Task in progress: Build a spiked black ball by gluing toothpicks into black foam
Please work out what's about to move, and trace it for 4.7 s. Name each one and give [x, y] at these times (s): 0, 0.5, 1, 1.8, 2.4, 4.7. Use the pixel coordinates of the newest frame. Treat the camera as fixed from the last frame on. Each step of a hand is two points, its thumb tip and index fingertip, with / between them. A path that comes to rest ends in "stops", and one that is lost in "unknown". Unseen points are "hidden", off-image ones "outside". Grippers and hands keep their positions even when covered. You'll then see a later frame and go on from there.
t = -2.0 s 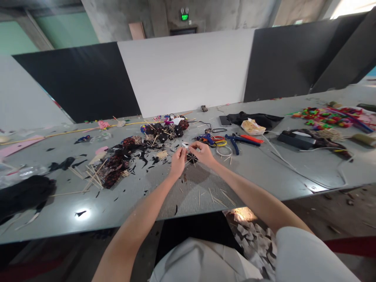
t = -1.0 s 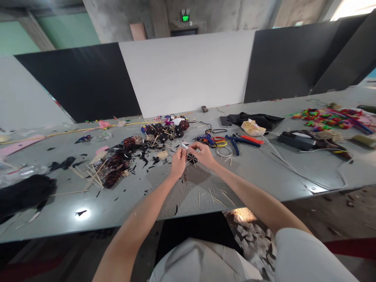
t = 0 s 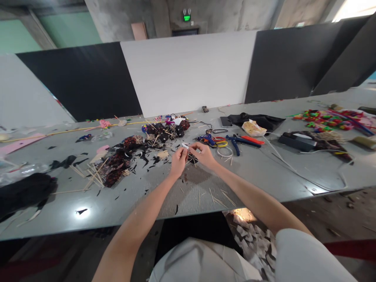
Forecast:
thin roll of white tape: [186, 147] [186, 148] [186, 147] [186, 148] [186, 147] [190, 154]
scissors with red and yellow handles: [220, 143] [220, 143] [220, 143] [220, 143] [220, 143] [230, 130]
right hand: [190, 149]/[189, 150] [190, 150]/[189, 151] [190, 149]/[190, 151] [191, 149]/[191, 151] [191, 149]/[191, 151] [230, 127]/[237, 123]

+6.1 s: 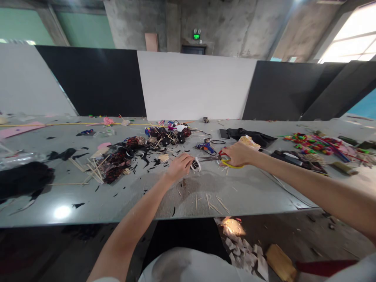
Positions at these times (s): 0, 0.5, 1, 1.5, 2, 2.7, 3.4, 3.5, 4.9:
thin roll of white tape: [196, 164] [196, 168] [198, 169] [197, 170] [198, 167] [188, 156] [167, 150] [167, 150] [169, 155]
scissors with red and yellow handles: [222, 160] [220, 161] [219, 163] [219, 163] [220, 161] [211, 160] [197, 149] [194, 151] [185, 147]
left hand: [192, 162]/[195, 160] [193, 163]/[196, 162] [194, 163]/[197, 162] [193, 163]/[196, 161] [186, 152]/[187, 156] [191, 157]/[185, 160] [171, 153]/[171, 153] [171, 151]/[172, 153] [189, 158]/[190, 161]
right hand: [220, 165]/[227, 156] [216, 167]/[223, 158] [216, 169]/[224, 161] [219, 166]/[225, 162] [218, 165]/[225, 160] [205, 161]/[215, 161] [197, 150]/[201, 150] [194, 150]/[198, 149] [192, 156]/[191, 157]

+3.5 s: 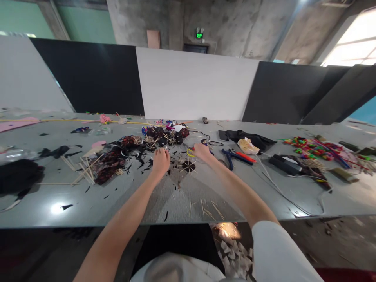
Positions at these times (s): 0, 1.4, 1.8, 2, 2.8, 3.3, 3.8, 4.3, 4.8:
scissors with red and yellow handles: [191, 152] [180, 148] stops
left hand: [167, 152]/[167, 154] [184, 160]/[185, 163] [184, 159]/[185, 158] [184, 159]/[184, 159] [185, 160]/[185, 162] [185, 160]/[185, 165] [186, 159]/[185, 165] [185, 158]/[185, 163] [185, 161]/[186, 164]
right hand: [191, 152]/[195, 150] [187, 158]/[187, 159] [187, 156]/[187, 159] [187, 157]/[187, 158] [188, 157]/[187, 159] stops

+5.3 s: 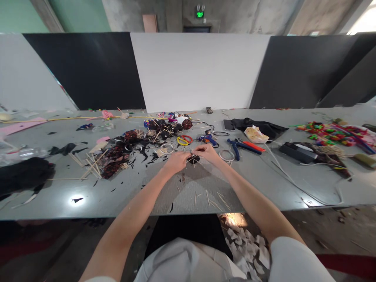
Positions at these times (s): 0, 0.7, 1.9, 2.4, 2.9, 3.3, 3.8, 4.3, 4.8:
thin white strip of tape backing: hidden hidden hidden hidden hidden hidden [197, 148] [198, 140] [198, 140]
left hand: [185, 158]/[191, 158] [184, 157]/[189, 155] [182, 151]/[186, 152] [187, 152]/[190, 149] [187, 151]/[188, 151] [188, 153]/[189, 156] [190, 152]/[189, 157] [191, 157]/[188, 146] [193, 164]/[196, 163]
right hand: [192, 153]/[193, 155] [190, 154]/[190, 155] [192, 156]/[190, 157] [190, 151]/[190, 153] [190, 150]/[191, 152] [191, 151]/[191, 150] [194, 148]/[194, 149] [204, 139]/[203, 142] [204, 139]/[203, 142]

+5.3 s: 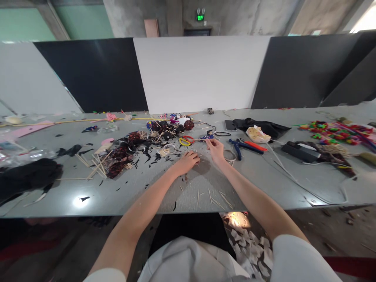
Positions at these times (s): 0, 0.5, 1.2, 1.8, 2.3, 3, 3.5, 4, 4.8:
black foam disc with toothpick spokes: [196, 158] [197, 159] [184, 146] [168, 141] [146, 140] [161, 140] [179, 151] stops
thin white strip of tape backing: [200, 140] [201, 140] [207, 137] [197, 141] [196, 144] [195, 144] [190, 148] [188, 149] [187, 151]
left hand: [198, 164]/[199, 165] [197, 163]/[200, 165] [183, 141]/[183, 144] [163, 137]/[164, 137] [140, 136]/[141, 136] [153, 138]/[158, 136] [167, 144]/[177, 142] [170, 142]/[178, 141] [177, 143]/[179, 141]
right hand: [207, 139]/[206, 142] [207, 139]/[207, 142] [213, 136]/[211, 139] [203, 143]/[203, 144] [200, 145]/[199, 147] [199, 146]/[198, 148] [197, 148]/[197, 150] [196, 151]/[194, 150] [193, 155]/[190, 153]

